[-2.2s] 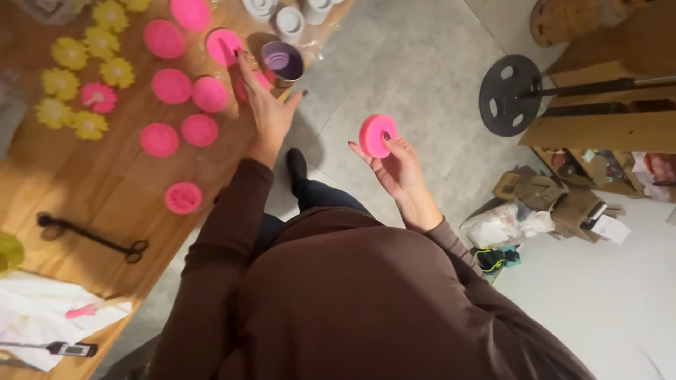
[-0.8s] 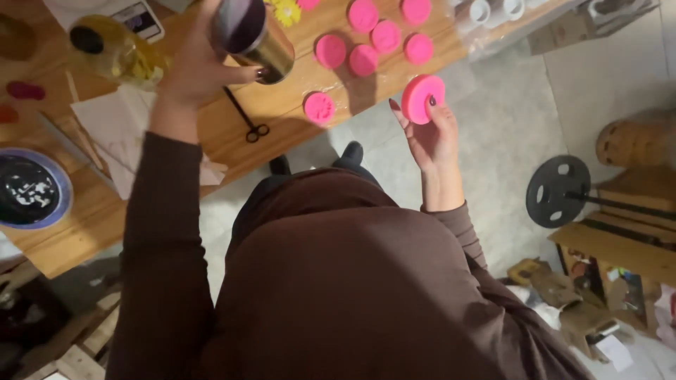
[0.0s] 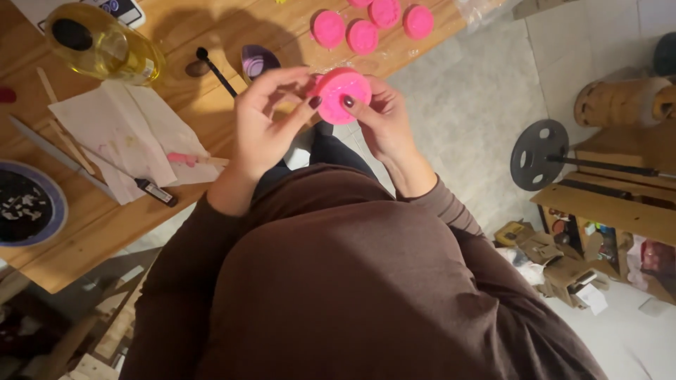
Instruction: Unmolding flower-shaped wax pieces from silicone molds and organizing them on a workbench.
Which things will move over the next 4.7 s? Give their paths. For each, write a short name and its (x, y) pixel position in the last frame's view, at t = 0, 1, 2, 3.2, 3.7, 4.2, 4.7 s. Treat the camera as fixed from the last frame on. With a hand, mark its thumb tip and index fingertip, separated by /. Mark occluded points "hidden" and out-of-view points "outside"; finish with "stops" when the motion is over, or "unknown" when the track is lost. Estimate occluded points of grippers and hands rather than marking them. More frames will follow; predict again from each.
round pink silicone mold: (343, 95) (326, 98) (323, 83) (319, 88) (310, 94) (306, 90) (304, 79)
left hand: (316, 104)/(310, 71) (299, 90)/(300, 86) (252, 50)/(253, 50) (293, 98)/(285, 65) (292, 80)/(285, 64) (283, 75)/(276, 59) (274, 63)/(279, 58)
right hand: (351, 100)/(345, 86) (324, 109)/(328, 91) (327, 88)/(326, 74) (330, 89)/(317, 78) (313, 97)/(308, 80) (311, 88)/(303, 77) (307, 81)/(300, 69)

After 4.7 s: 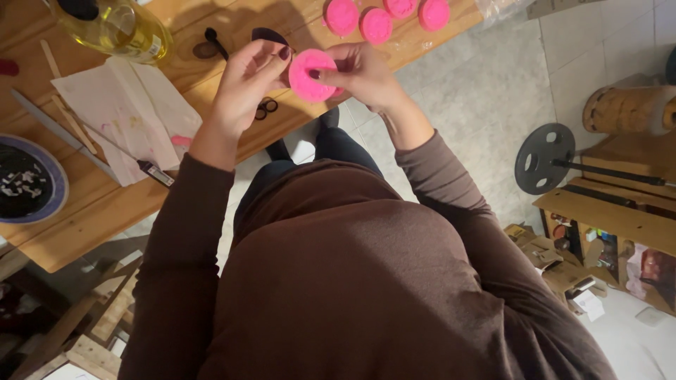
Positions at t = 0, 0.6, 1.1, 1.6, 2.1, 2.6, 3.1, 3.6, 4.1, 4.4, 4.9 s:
round pink silicone mold: (314, 75) (299, 42) (300, 49) (307, 48) (304, 49) (307, 48) (311, 50) (311, 50) (318, 43) (334, 22) outside
left hand: (284, 57)/(290, 51) (279, 47)/(275, 37) (279, 50)/(277, 45) (276, 59)/(274, 53) (286, 60)/(278, 55) (280, 58)/(274, 57) (276, 58)/(270, 60) (284, 51)/(276, 50) (287, 50)/(277, 47) outside outside
right hand: (317, 77)/(310, 64) (298, 50)/(303, 31) (298, 56)/(298, 38) (309, 51)/(308, 35) (303, 54)/(302, 39) (308, 52)/(302, 38) (312, 52)/(309, 38) (311, 53)/(309, 40) (319, 46)/(316, 33) (338, 24)/(336, 9) outside

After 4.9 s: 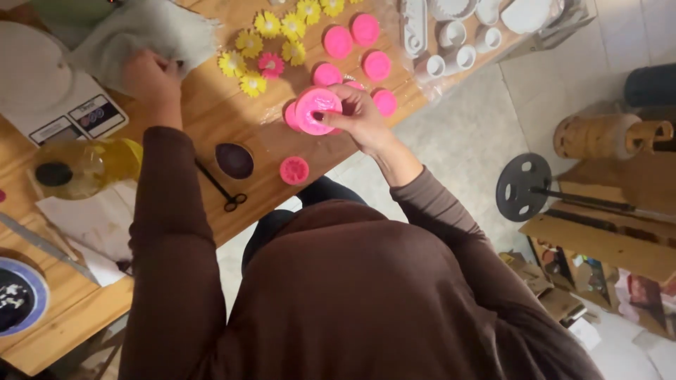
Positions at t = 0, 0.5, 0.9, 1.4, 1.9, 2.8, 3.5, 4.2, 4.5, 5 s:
round pink silicone mold: (318, 111) (303, 138) (295, 209) (295, 254) (284, 229) (288, 246) (290, 260) (286, 244) stops
left hand: (171, 60)/(162, 62) (287, 144)/(272, 114) (268, 210)/(262, 183) (269, 253)/(259, 228) (255, 245)/(237, 231) (255, 250)/(241, 228) (262, 243)/(258, 231) (267, 238)/(250, 219) (252, 229)/(238, 218) (262, 243)/(252, 221)
right hand: (319, 118)/(315, 101) (305, 151)/(297, 116) (304, 220)/(295, 198) (300, 264)/(291, 230) (286, 246)/(283, 219) (300, 256)/(290, 227) (297, 275)/(282, 240) (295, 250)/(290, 226) (293, 258)/(288, 236) (297, 237)/(292, 220)

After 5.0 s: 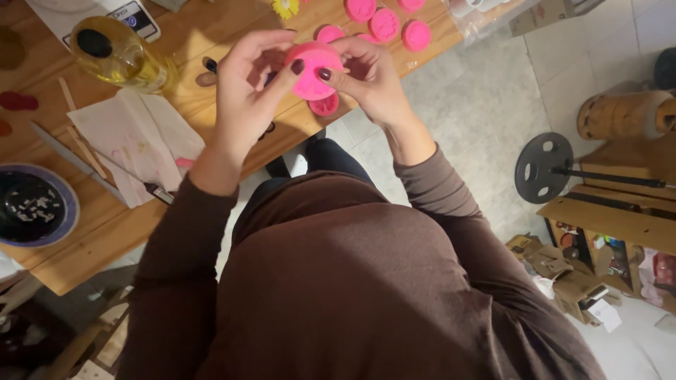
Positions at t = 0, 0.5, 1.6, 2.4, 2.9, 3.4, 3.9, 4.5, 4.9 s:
round pink silicone mold: (314, 71) (314, 91) (316, 81) (319, 87) (320, 73) (319, 101) (323, 69) (321, 92) (319, 69)
left hand: (292, 60)/(284, 29) (286, 75)/(281, 57) (289, 72)/(282, 58) (290, 71)/(288, 52) (290, 63)/(280, 35) (300, 81)/(304, 63) (290, 66)/(277, 41) (292, 79)/(307, 57) (288, 67)/(287, 50)
right hand: (326, 72)/(323, 52) (328, 96)/(318, 72) (323, 97)/(313, 75) (331, 103)/(320, 74) (336, 79)/(331, 53) (341, 110)/(330, 81) (342, 72)/(335, 52) (340, 100)/(330, 78) (344, 69)/(331, 57)

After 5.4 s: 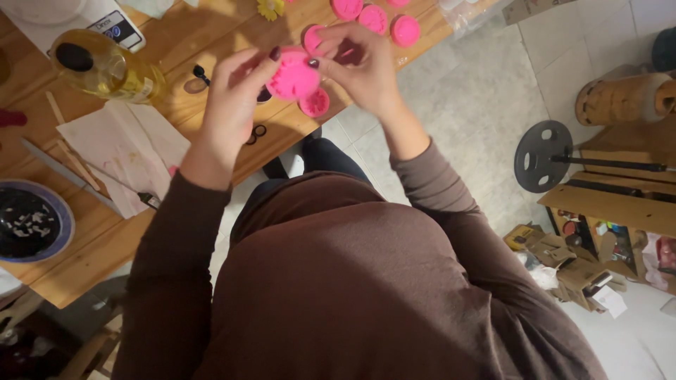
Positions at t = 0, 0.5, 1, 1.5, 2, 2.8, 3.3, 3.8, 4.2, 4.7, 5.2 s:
round pink silicone mold: (293, 73) (287, 65) (271, 60) (223, 68) (220, 59) (270, 42) (276, 49) stops
pink wax flower: hidden (301, 63) (303, 62) (326, 41) (374, 47) (326, 3) (309, 8) stops
round pink silicone mold: (346, 6) (346, 6) (346, 6) (346, 6) (346, 6) (346, 6) (346, 6) outside (318, 42) (296, 75) (299, 66)
left hand: (275, 63)/(276, 53) (267, 59)/(268, 36) (245, 49)/(254, 55) (187, 60)/(198, 55) (186, 47)/(200, 45) (270, 26)/(263, 22) (248, 27)/(245, 13) (226, 34)/(223, 29) (316, 62)/(310, 45) (271, 87)/(272, 78) (271, 99)/(261, 95)
right hand: (312, 74)/(308, 53) (281, 89)/(301, 40) (297, 83)/(306, 44) (356, 28)/(305, 27) (395, 41)/(365, 35) (336, 2)/outside (320, 7)/outside (340, 6)/outside (307, 52)/outside (312, 75)/(300, 68) (308, 84)/(305, 67)

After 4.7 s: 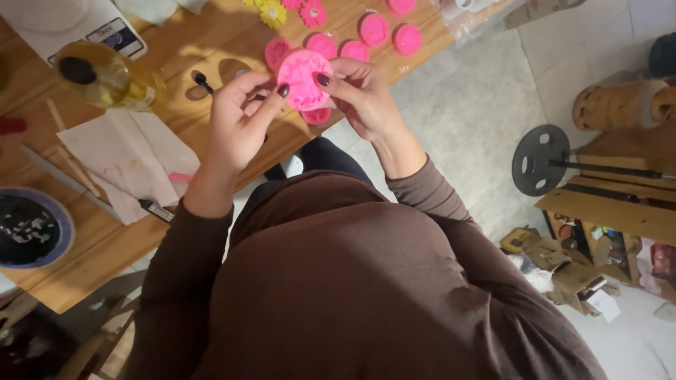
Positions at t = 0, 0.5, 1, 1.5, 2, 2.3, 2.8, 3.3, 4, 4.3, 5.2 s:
round pink silicone mold: (304, 79) (308, 70) (305, 72) (303, 72) (323, 61) (319, 64) (314, 68) (314, 73) (333, 54) (333, 56) (317, 66)
left hand: (282, 92)/(282, 83) (283, 105)/(273, 101) (279, 98)/(273, 94) (278, 90)/(269, 91) (264, 84)/(257, 89) (267, 81)/(256, 82) (297, 92)/(286, 87) (295, 94)/(286, 92) (272, 94)/(263, 93) (264, 84)/(263, 86) (264, 84)/(259, 88)
right hand: (323, 81)/(312, 73) (320, 90)/(317, 73) (312, 98)/(313, 77) (312, 97)/(316, 78) (334, 82)/(335, 67) (331, 85)/(333, 69) (325, 92)/(323, 71) (322, 97)/(324, 77) (339, 78)/(341, 64) (340, 81)/(341, 65) (328, 82)/(325, 70)

